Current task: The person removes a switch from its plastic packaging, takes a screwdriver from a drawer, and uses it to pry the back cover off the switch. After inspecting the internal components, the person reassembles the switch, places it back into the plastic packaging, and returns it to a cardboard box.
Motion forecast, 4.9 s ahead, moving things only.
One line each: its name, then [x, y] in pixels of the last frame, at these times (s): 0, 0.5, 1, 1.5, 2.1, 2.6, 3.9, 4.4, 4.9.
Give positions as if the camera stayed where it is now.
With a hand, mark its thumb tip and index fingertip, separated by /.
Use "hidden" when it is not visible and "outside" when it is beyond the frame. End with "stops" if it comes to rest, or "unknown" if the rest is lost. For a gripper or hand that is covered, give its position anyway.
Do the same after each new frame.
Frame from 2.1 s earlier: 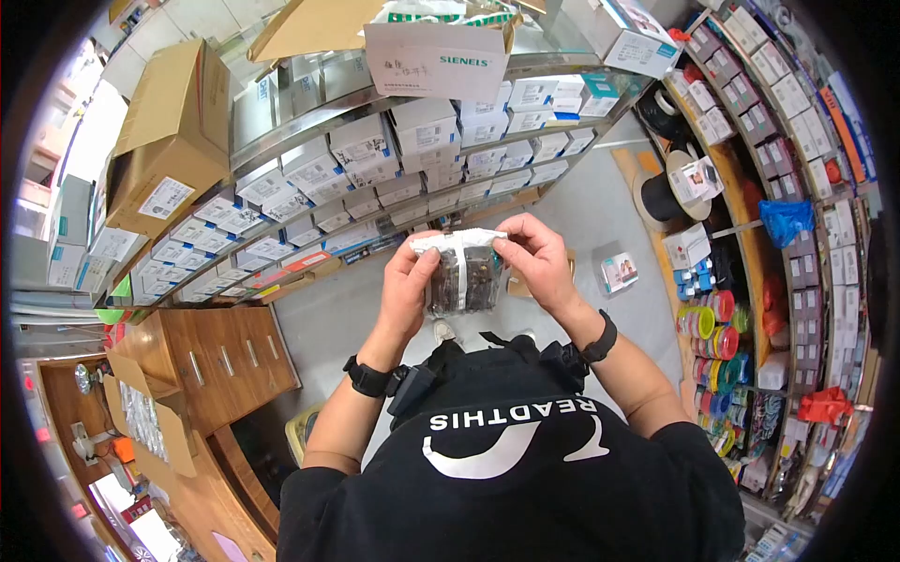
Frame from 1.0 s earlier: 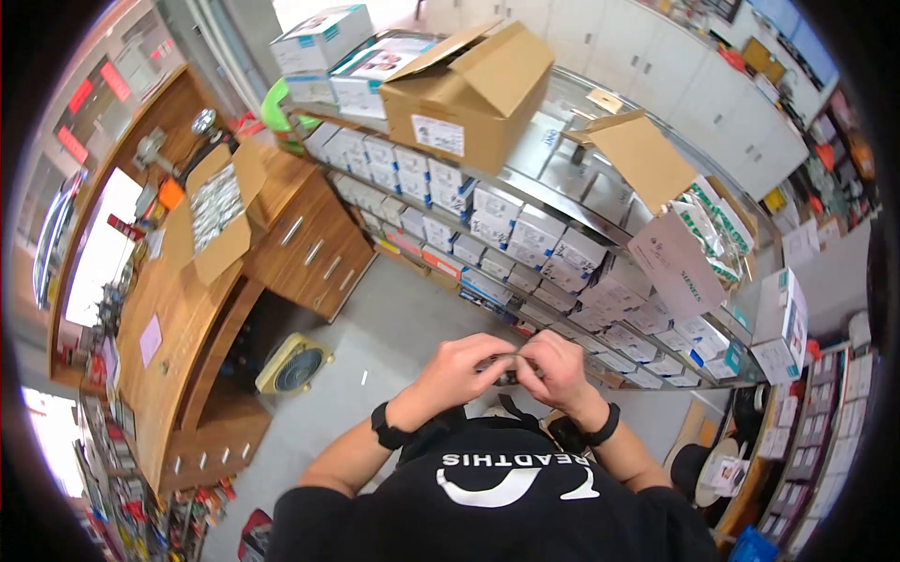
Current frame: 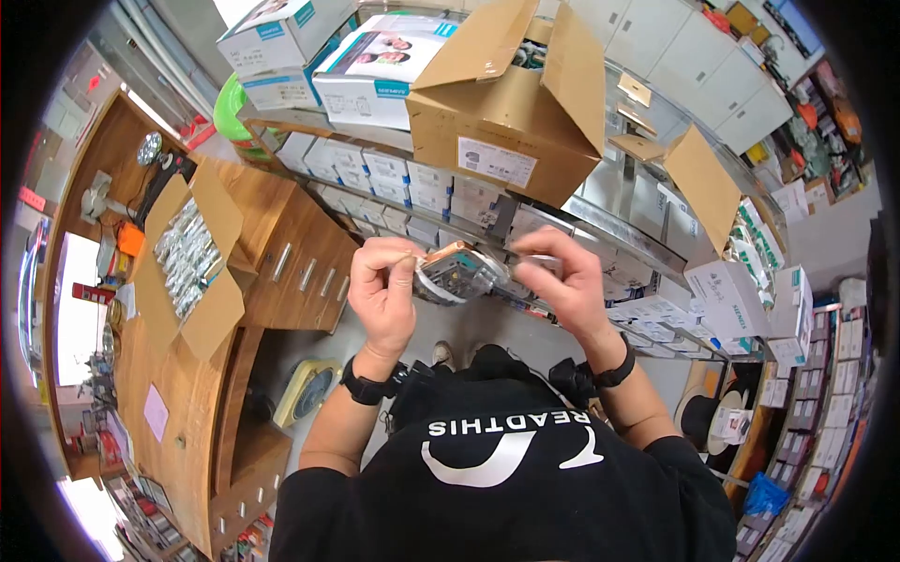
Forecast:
gray switch body: [456, 277] [382, 302] [183, 286] [161, 278] [150, 356] [159, 415] [161, 415] [174, 410] [169, 412]
gold switch faceplate: [447, 257] [379, 296] [181, 283] [160, 275] [147, 350] [157, 412] [160, 412] [172, 406] [168, 409]
clear plastic packaging: [456, 275] [382, 295] [195, 284] [174, 278] [166, 360] [169, 411] [169, 411] [181, 407] [176, 410]
left hand: [405, 255]/[399, 257] [331, 305]/[328, 280] [162, 294]/[164, 284] [148, 288]/[152, 279] [144, 369]/[148, 361] [152, 415]/[155, 410] [161, 410]/[163, 406] [162, 399]/[168, 399] [158, 398]/[162, 399]
right hand: [520, 269]/[518, 248] [397, 274]/[399, 267] [183, 253]/[189, 259] [156, 258]/[157, 255] [140, 343]/[140, 337] [151, 407]/[152, 403] [158, 420]/[155, 416] [170, 399]/[173, 397] [166, 403]/[169, 401]

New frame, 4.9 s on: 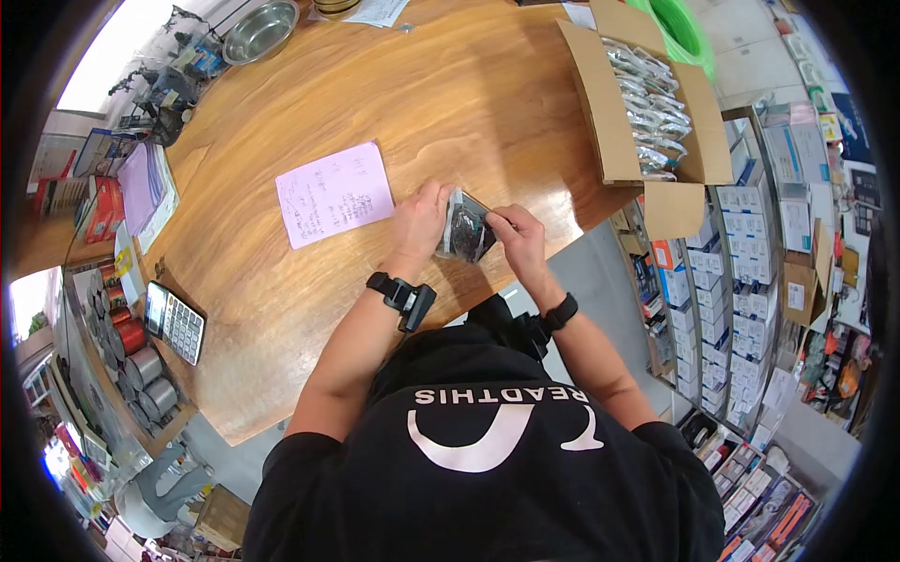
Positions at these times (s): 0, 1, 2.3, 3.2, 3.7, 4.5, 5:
gray switch body: [468, 229] [406, 219] [419, 250] [417, 246] [422, 250] [402, 290] [383, 297]
gold switch faceplate: [471, 223] [404, 217] [419, 248] [417, 244] [422, 245] [402, 289] [378, 293]
clear plastic packaging: [461, 228] [411, 181] stops
left hand: [448, 189]/[444, 194] [397, 208]/[395, 188] [392, 248]/[401, 214] [422, 286]/[400, 221] [383, 245]/[394, 214] [355, 279]/[424, 236] [348, 258]/[407, 263]
right hand: [491, 217]/[492, 216] [473, 212]/[474, 182] [461, 278]/[454, 265] [459, 276]/[450, 251] [464, 261]/[449, 261] [454, 281]/[461, 227] [431, 312]/[418, 266]

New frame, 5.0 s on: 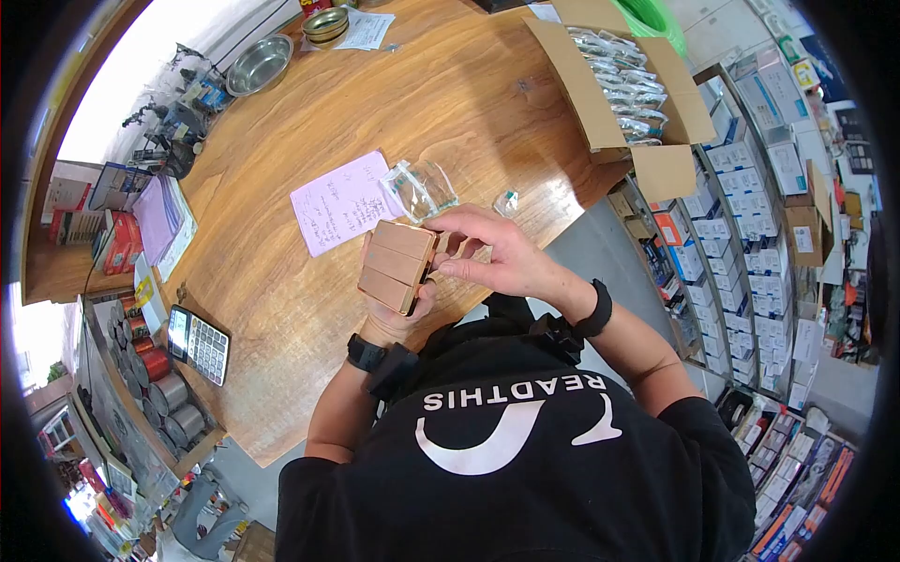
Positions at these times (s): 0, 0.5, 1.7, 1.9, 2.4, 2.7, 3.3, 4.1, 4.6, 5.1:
gray switch body: [402, 268] [433, 261] [422, 280] [438, 290] [480, 376] [481, 397] [457, 432] [316, 460] [275, 463] [260, 449]
gold switch faceplate: [397, 266] [442, 258] [422, 278] [438, 289] [472, 374] [480, 396] [451, 429] [315, 458] [275, 462] [257, 443]
left hand: [366, 245]/[421, 239] [423, 266]/[427, 215] [385, 242]/[436, 233] [400, 254]/[430, 250] [454, 332]/[490, 343] [450, 369]/[485, 363] [427, 404]/[460, 401] [290, 446]/[327, 435] [244, 456]/[262, 440] [233, 449]/[257, 433]
right hand: [447, 270]/[431, 228] [446, 272]/[446, 207] [463, 270]/[458, 258] [475, 285]/[471, 274] [511, 383]/[502, 360] [523, 405]/[511, 384] [483, 440]/[472, 428] [342, 476]/[339, 473] [354, 451]/[355, 439] [328, 406]/[331, 399]

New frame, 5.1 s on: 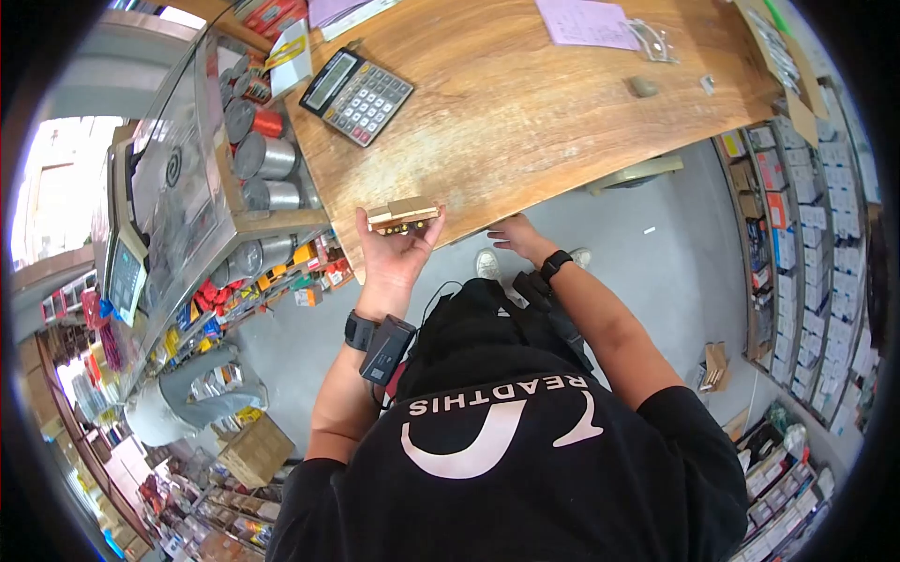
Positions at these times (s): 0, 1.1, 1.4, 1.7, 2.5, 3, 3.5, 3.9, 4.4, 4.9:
gray switch body: [402, 222] [404, 242] [380, 261] [391, 257] [420, 246] [531, 152] [680, 138] [689, 112] [665, 34] [635, 11]
gold switch faceplate: [402, 211] [404, 239] [380, 259] [392, 255] [418, 240] [531, 137] [680, 126] [689, 103] [665, 27] [634, 5]
wooden drawer: hidden [503, 279] [498, 279] [526, 223] [526, 223] [526, 223] [526, 223] [526, 223] hidden hidden
blue-handled screwdriver: hidden hidden [523, 273] [531, 288] [544, 252] [712, 232] [787, 208] [785, 179] [757, 82] [733, 39]
left hand: [360, 208]/[408, 198] [365, 223]/[413, 205] [343, 244]/[384, 223] [354, 242]/[395, 224] [369, 236]/[416, 216] [472, 132]/[530, 124] [652, 106]/[673, 110] [663, 82]/[685, 88] [637, 3]/[653, 5] outside
right hand: [490, 219]/[490, 218] [536, 281]/[541, 277] [522, 286]/[536, 277] [536, 300]/[542, 293] [568, 279]/[558, 246] [723, 262]/[726, 224] [789, 232]/[788, 207] [788, 208]/[785, 184] [767, 112]/[763, 97] [747, 67]/[741, 54]

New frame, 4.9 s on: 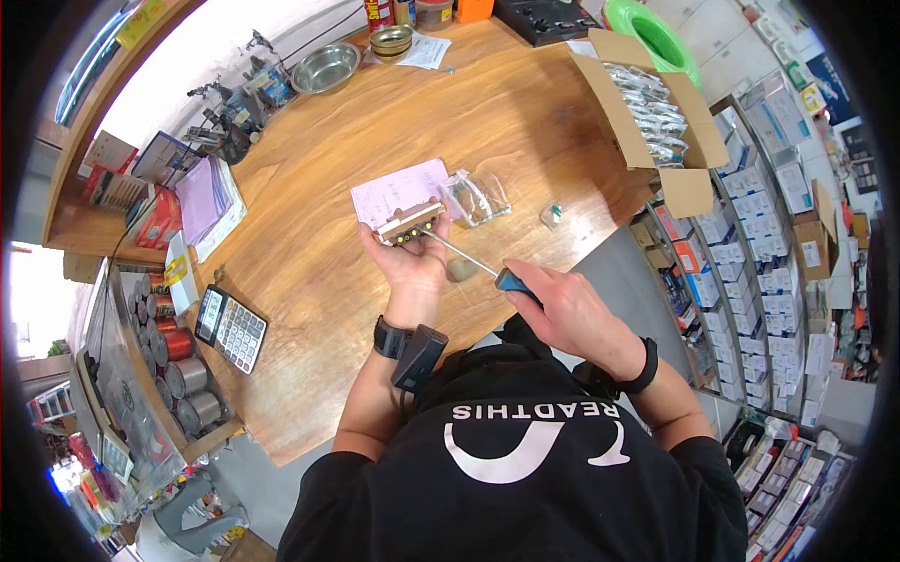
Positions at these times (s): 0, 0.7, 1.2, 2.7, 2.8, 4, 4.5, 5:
gray switch body: [411, 228] [391, 227] [397, 221] [453, 258] [451, 260] [446, 263] [443, 260] [452, 254]
gold switch faceplate: [409, 218] [391, 218] [396, 212] [474, 215] [481, 211] [501, 203] stops
blue-handled screwdriver: [492, 274] [478, 269] [485, 258] hidden [506, 232] stops
left hand: [361, 225]/[400, 197] [346, 215]/[375, 199] [350, 212]/[380, 194] [423, 225]/[465, 224] [424, 227]/[465, 226] [441, 250]/[448, 231] [422, 242]/[436, 231] [453, 272]/[441, 232]
right hand: [519, 297]/[517, 272] [505, 288]/[499, 255] [513, 283]/[503, 253] [499, 229]/[490, 210] [508, 219]/[498, 208] [462, 256]/[463, 248] [469, 265]/[468, 257] [475, 259]/[478, 253]

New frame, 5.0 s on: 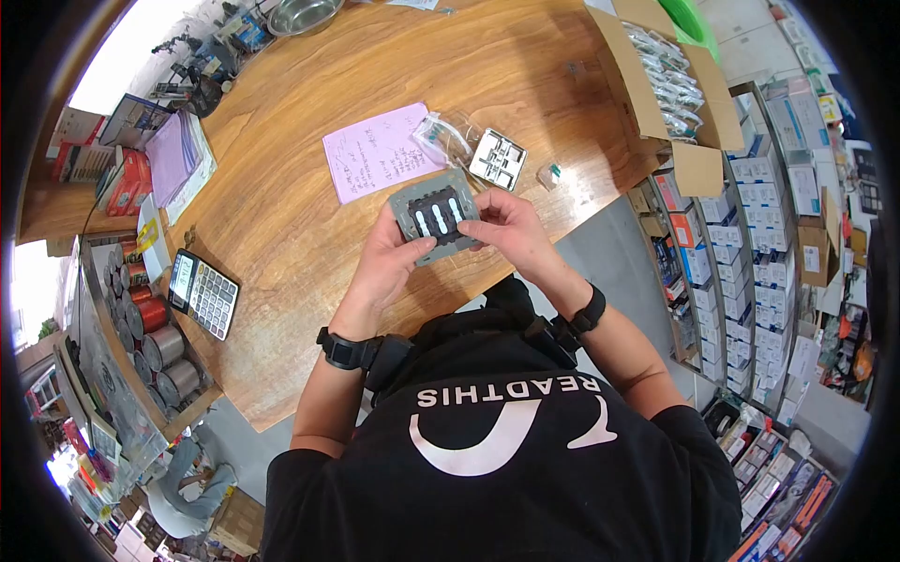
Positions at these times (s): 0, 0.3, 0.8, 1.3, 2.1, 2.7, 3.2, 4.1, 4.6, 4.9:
gray switch body: [436, 218] [438, 219] [436, 220] [430, 217] [433, 225] [419, 235] [396, 232] [385, 229] [374, 226] [374, 226]
gold switch faceplate: [496, 159] [496, 159] [496, 159] [496, 159] [496, 159] [496, 159] [497, 159] [426, 199] [434, 228] [442, 230]
left hand: [436, 240]/[425, 192] [438, 242]/[427, 194] [416, 221]/[422, 194] [438, 232]/[421, 189] unknown
right hand: [463, 225]/[467, 217] [465, 227]/[472, 221] [464, 236]/[465, 218] [461, 238]/[463, 220] [460, 240]/[464, 224] [494, 218]/[497, 208] [517, 150]/[521, 139] [476, 214]/[480, 186] [471, 225]/[465, 201] [486, 227]/[480, 205]

